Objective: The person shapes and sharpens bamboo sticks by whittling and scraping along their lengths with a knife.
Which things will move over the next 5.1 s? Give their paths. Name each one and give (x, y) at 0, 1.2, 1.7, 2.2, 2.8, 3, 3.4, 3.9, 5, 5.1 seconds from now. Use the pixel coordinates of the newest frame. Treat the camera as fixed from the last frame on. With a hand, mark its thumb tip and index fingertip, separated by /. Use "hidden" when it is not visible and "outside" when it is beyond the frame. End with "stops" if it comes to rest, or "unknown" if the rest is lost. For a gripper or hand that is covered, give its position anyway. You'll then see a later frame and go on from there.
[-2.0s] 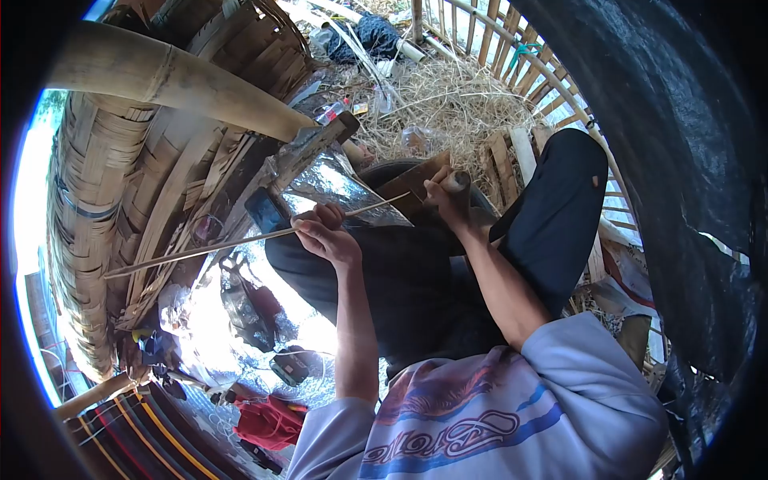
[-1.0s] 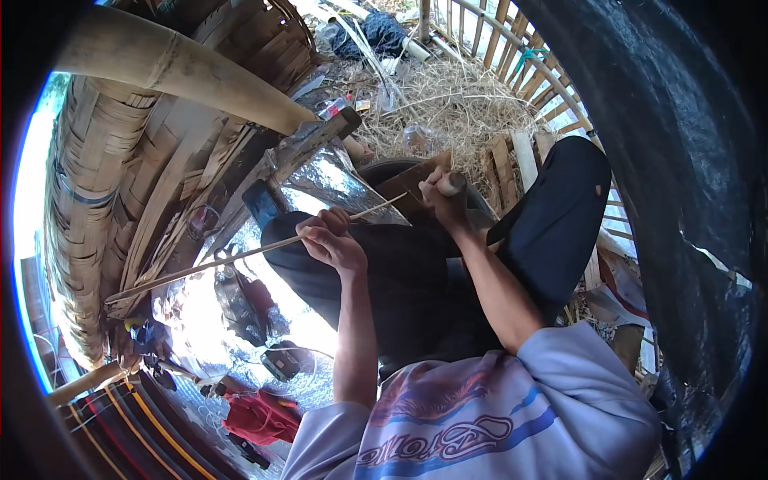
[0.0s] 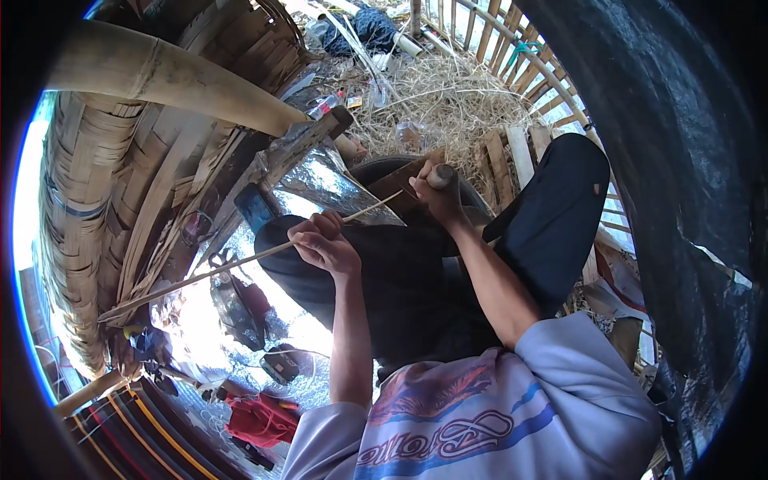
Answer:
thin bamboo stick: (266, 253) (275, 275) (287, 293) (286, 293) (289, 298) (288, 300) (288, 295) (288, 293) (292, 302) (292, 301)
wooden-handled knife: (434, 184) (437, 187) (441, 197) (443, 201) (436, 195) (438, 195) (436, 189) stops
left hand: (300, 239)/(316, 231) (312, 259)/(325, 247) (321, 272)/(332, 260) (328, 272)/(336, 257) (330, 274)/(337, 259) (328, 274)/(337, 260) (329, 270)/(338, 257) (327, 266)/(336, 252) (333, 274)/(340, 260) unknown
right hand: (414, 181)/(424, 189) (417, 183)/(427, 186) (422, 189)/(432, 197) (423, 201)/(433, 209) (418, 187)/(428, 197) (421, 191)/(432, 199) (417, 186)/(426, 194) (416, 181)/(424, 189) stops

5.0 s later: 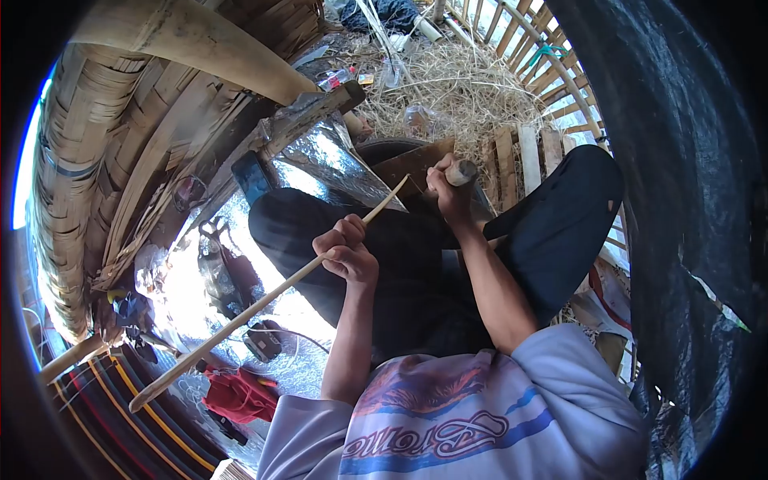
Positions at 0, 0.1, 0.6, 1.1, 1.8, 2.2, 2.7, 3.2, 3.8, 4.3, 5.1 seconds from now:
thin bamboo stick: (286, 284) (286, 284) (286, 284) (287, 283) (304, 294) (303, 294) (305, 302) (324, 303) (379, 315) (380, 318) (379, 326)
wooden-handled knife: (448, 181) (443, 179) (450, 175) (431, 186) (446, 179) (441, 176) (431, 179) (440, 178) (430, 182) (432, 181) (427, 172)
right hand: (427, 169)/(434, 179) (428, 166)/(435, 174) (428, 165)/(437, 173) (411, 179)/(422, 189) (424, 170)/(436, 181) (420, 170)/(431, 179) (408, 176)/(423, 181) (419, 175)/(432, 179) (406, 179)/(421, 186) (410, 178)/(425, 183) (408, 168)/(423, 176)

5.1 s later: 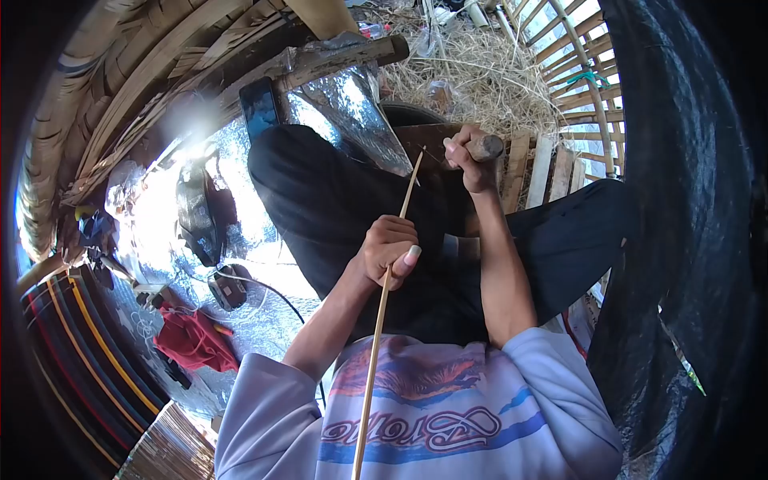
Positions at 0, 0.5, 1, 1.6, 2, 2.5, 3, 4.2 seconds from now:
thin bamboo stick: (383, 305) (392, 307) (373, 296) (297, 101) (314, 68) (324, 55) (296, 88) (351, 92)
wooden-handled knife: (466, 154) (462, 157) (455, 158) (501, 168) (510, 178) (509, 177) (507, 171) (534, 137)
left hand: (416, 248)/(396, 258) (425, 251)/(402, 261) (407, 245)/(392, 257) (368, 99)/(375, 130) (247, 10)/(293, 12) outside (99, 61)/(183, 63) (90, 118)/(225, 96)
right hand: (448, 143)/(459, 156) (438, 146)/(452, 158) (428, 151)/(440, 167) (494, 145)/(495, 154) (503, 154)/(506, 164) (502, 155)/(501, 166) (498, 146)/(499, 158) (528, 105)/(540, 120)

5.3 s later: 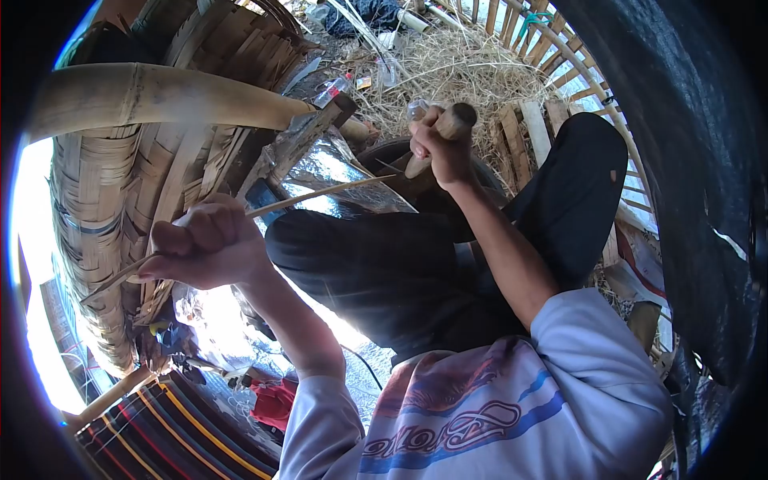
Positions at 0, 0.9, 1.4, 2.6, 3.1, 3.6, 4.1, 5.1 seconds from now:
thin bamboo stick: (252, 214) (254, 216) (263, 218) (252, 229) (261, 241) (252, 241) (280, 207) (277, 190)
wooden-handled knife: (434, 142) (438, 131) (430, 139) (465, 145) (467, 146) (483, 176) (452, 153) (440, 148)
left hand: (139, 276)/(189, 252) (140, 282)/(183, 254) (140, 279)/(187, 260) (133, 237)/(180, 249) (154, 280)/(205, 265) (165, 303)/(221, 259) (156, 271)/(218, 229) (144, 251)/(212, 215)
right hand: (413, 127)/(423, 140) (420, 113)/(435, 122) (404, 136)/(415, 142) (451, 119)/(457, 133) (452, 116)/(462, 125) (517, 134)/(524, 151) (436, 127)/(450, 137) (420, 134)/(428, 141)

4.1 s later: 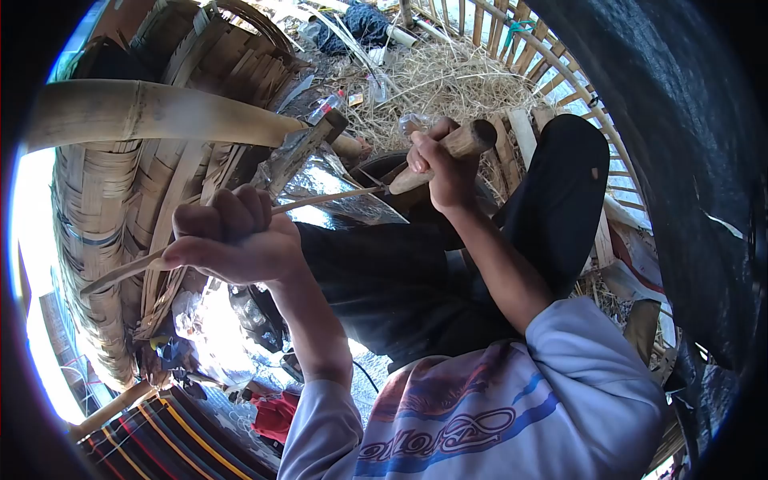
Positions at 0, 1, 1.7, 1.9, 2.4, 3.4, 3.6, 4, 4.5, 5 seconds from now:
thin bamboo stick: (271, 211) (269, 196) (256, 208) (255, 201) (257, 200) (253, 199) (251, 201) (248, 203) (238, 183) (231, 183)
left hand: (161, 265)/(216, 232) (150, 247)/(211, 219) (143, 254)/(199, 232) (140, 241)/(197, 226) (142, 243)/(200, 220) (141, 239)/(196, 218) (140, 241)/(195, 222) (139, 244)/(193, 227) (131, 193)/(186, 189) (135, 196)/(190, 184)
right hand: (415, 137)/(429, 145) (405, 146)/(414, 152) (408, 151)/(422, 156) (432, 133)/(449, 143) (408, 151)/(418, 155) (415, 143)/(425, 151) (414, 143)/(421, 149) (410, 147)/(419, 156) (413, 141)/(425, 150) (428, 134)/(437, 142)

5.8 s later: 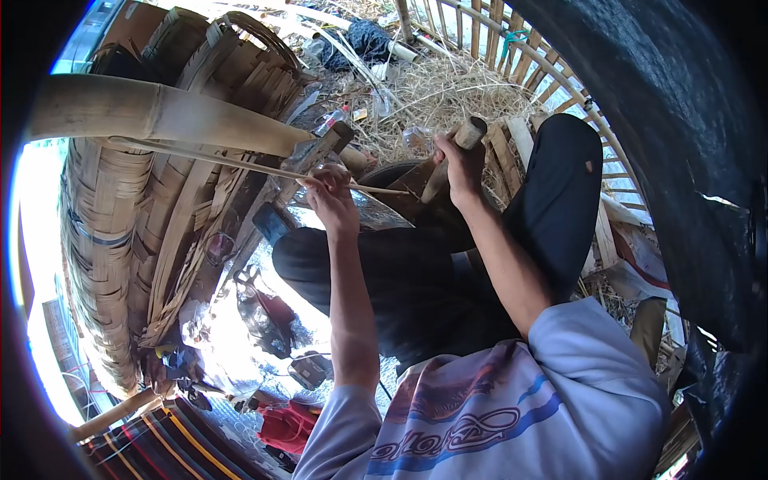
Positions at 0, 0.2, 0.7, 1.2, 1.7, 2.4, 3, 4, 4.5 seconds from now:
thin bamboo stick: (266, 169) (266, 179) (265, 175) (268, 175) (274, 160) (271, 158) (270, 147) (264, 173) (267, 163)
wooden-handled knife: (449, 162) (446, 162) (444, 141) (431, 150) (441, 141) (436, 147) (433, 145) (428, 154) (426, 160)
left hand: (300, 182)/(329, 185) (299, 186)/(326, 190) (311, 178)/(335, 185) (297, 177)/(325, 186) (309, 163)/(334, 175) (304, 163)/(331, 175) (310, 155)/(336, 168) (287, 173)/(318, 184) (290, 163)/(320, 174)
right hand: (436, 136)/(442, 144) (434, 136)/(439, 145) (440, 106)/(454, 119) (425, 119)/(438, 128) (433, 114)/(446, 122) (414, 129)/(425, 134) (410, 129)/(422, 140) (407, 140)/(420, 148) (409, 144)/(422, 152)

